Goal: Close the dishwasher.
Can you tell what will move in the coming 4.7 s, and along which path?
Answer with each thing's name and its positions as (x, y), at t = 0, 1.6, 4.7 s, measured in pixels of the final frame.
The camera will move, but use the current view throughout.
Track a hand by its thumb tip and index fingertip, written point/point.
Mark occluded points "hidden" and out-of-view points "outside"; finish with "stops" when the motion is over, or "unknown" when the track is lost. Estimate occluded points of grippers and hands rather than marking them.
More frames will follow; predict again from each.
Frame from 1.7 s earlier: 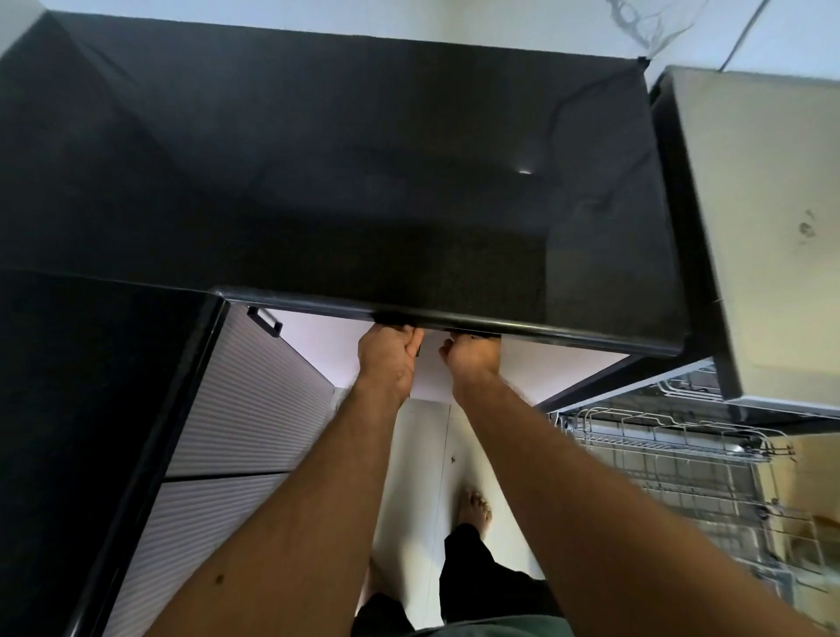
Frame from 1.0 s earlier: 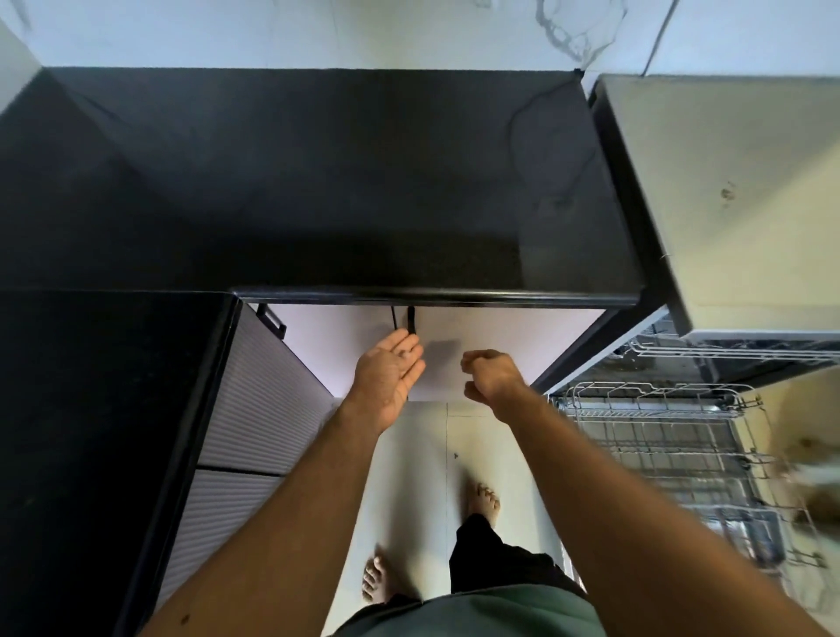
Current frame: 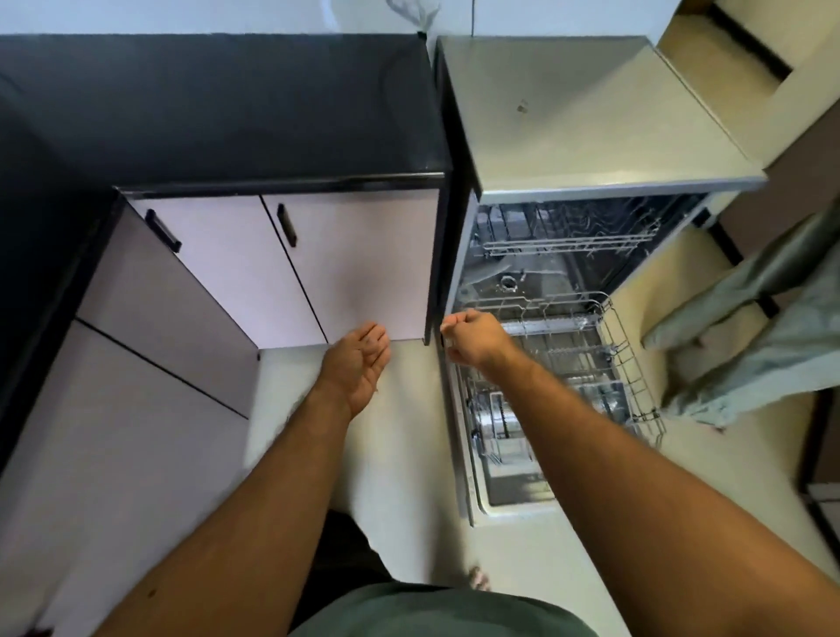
lower wire dishwasher rack: (558, 374) (558, 374) (536, 278)
left hand: (376, 344)/(374, 328) (604, 430)/(588, 408) (524, 289)/(525, 294)
right hand: (444, 329)/(441, 328) (654, 429)/(642, 415) (541, 293)/(537, 296)

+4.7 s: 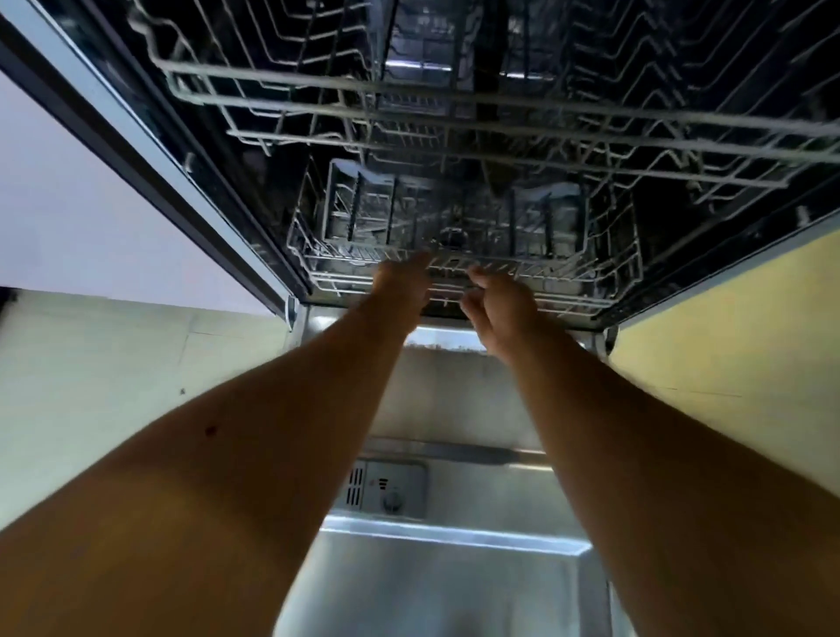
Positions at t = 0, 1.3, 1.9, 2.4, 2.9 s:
lower wire dishwasher rack: (462, 234) (446, 368) hidden hidden hidden
left hand: (432, 257)/(429, 269) outside outside outside outside
right hand: (467, 274)/(466, 277) outside outside outside outside

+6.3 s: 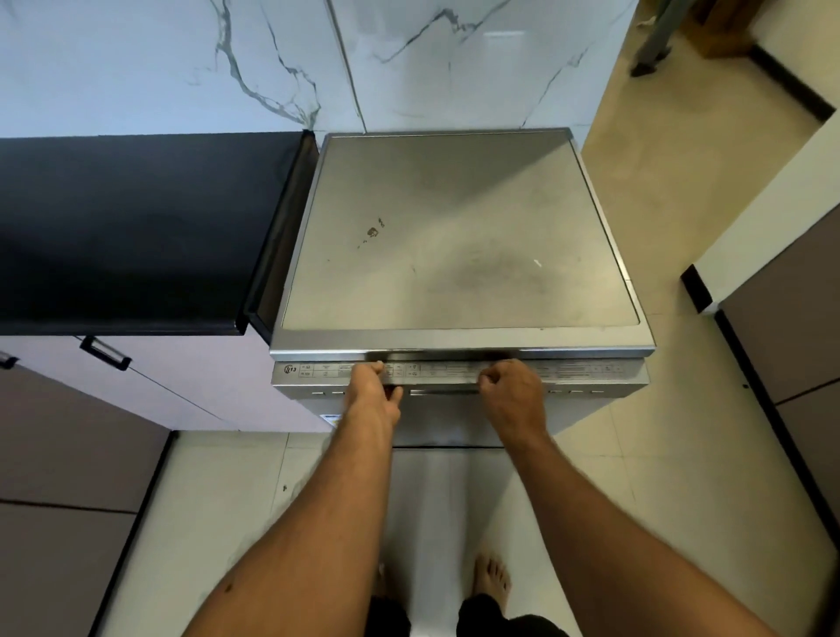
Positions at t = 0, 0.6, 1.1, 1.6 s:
left hand: (386, 367)/(389, 361) (364, 354)/(365, 368) unknown
right hand: (486, 374)/(484, 382) (576, 432)/(539, 396) unknown

